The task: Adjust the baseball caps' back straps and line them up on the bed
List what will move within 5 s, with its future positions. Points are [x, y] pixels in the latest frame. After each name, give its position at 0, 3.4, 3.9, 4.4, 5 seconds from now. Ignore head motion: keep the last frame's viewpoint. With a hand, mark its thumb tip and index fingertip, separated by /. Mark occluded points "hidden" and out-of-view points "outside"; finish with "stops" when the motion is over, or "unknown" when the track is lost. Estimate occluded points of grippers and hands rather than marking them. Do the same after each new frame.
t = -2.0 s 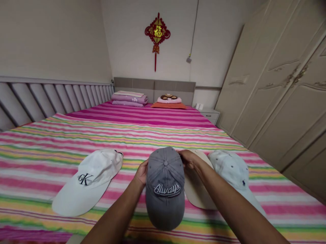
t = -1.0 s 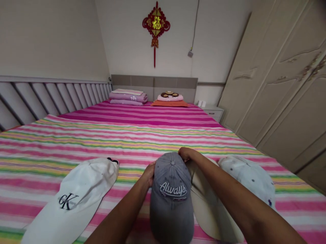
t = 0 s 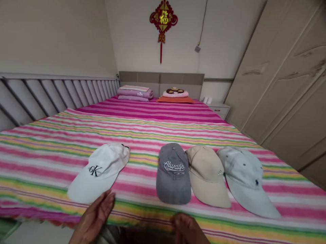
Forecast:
white CK baseball cap: [100, 171] [150, 216] [159, 216] [162, 239] outside
right hand: [173, 218]/[172, 227] [183, 181]/[171, 182] [194, 192]/[180, 190] [199, 219]/[193, 208] outside/[186, 226]

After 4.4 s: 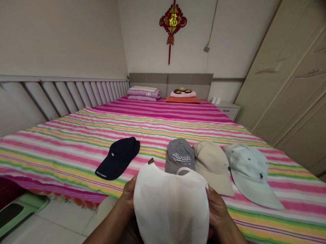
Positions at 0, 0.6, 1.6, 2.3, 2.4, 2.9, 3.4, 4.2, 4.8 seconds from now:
white CK baseball cap: [172, 207] [176, 217] [168, 230] [166, 224] [167, 224] [165, 226] [165, 227] [163, 228] [163, 231]
right hand: [203, 190]/[198, 184] [207, 215]/[192, 196] [183, 190]/[185, 194] [181, 186]/[186, 191] [181, 186]/[187, 191] [179, 188]/[184, 192] [178, 188]/[184, 193] [175, 189]/[181, 195] [175, 191]/[180, 196]

